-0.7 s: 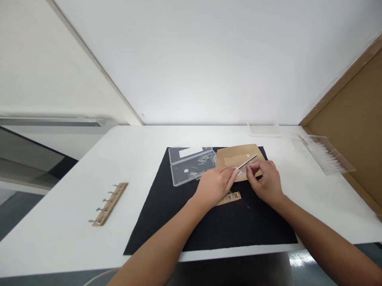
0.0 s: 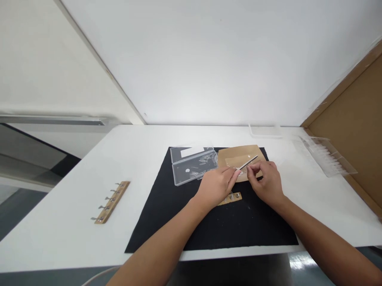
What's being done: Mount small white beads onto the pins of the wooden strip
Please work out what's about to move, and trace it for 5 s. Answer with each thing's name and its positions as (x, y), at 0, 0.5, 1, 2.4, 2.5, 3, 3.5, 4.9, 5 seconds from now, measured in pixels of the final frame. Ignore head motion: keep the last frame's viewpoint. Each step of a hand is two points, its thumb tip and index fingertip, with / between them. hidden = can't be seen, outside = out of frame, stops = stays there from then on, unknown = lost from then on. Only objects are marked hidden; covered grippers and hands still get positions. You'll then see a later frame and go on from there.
curved black nail file: (247, 163) (248, 162) (247, 162) (248, 162) (248, 162) (248, 162) (248, 161) (202, 157) (202, 159)
left hand: (239, 172)/(233, 178) (240, 172)/(236, 176) (240, 173)/(235, 177) (239, 172)/(234, 179) (239, 172)/(234, 178) (239, 172)/(235, 177) (238, 172)/(236, 175) (229, 163)/(234, 162) (234, 167)/(240, 167)

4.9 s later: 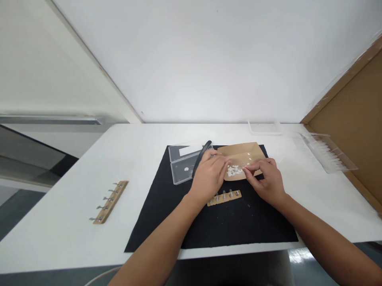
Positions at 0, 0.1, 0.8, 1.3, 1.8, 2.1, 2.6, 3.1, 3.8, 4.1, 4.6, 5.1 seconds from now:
small clear nail tip: (244, 168) (243, 169) (243, 172) (245, 179) (246, 177) (245, 177) (239, 184) (237, 187) hidden hidden hidden hidden
left hand: (228, 162)/(233, 161) (233, 165)/(239, 165) (242, 170)/(241, 168) (248, 177)/(242, 167) (247, 178)/(239, 168) (248, 179)/(238, 169) (229, 160)/(232, 164) (224, 157)/(229, 157) (243, 191)/(243, 192) (243, 192)/(244, 193) (241, 192)/(241, 195) (228, 183)/(233, 179)
right hand: (245, 169)/(248, 171) (245, 170)/(248, 173) (244, 174)/(249, 177) (243, 178)/(251, 182) (242, 177)/(248, 173) (241, 179)/(245, 175) (238, 198)/(242, 184) (237, 203)/(240, 188) (240, 202)/(243, 188) (242, 205)/(243, 190) (242, 201)/(242, 191) (240, 200)/(240, 189)

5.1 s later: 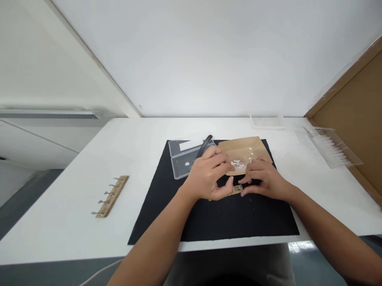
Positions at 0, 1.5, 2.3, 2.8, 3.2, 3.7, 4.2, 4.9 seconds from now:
left hand: (230, 178)/(235, 173) (232, 180)/(236, 177) (234, 177)/(235, 176) (227, 165)/(227, 167) (226, 163)/(226, 166) stops

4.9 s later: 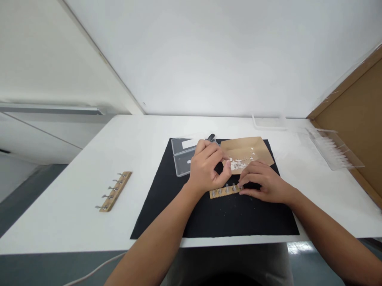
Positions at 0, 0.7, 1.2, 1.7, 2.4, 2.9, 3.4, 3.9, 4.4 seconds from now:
right hand: (241, 193)/(241, 187) (236, 194)/(238, 192) (235, 192)/(238, 191) (232, 198)/(230, 187) (229, 193)/(233, 192) (225, 201)/(224, 190) (223, 198)/(223, 192) (220, 207)/(213, 195) (219, 203)/(213, 193)

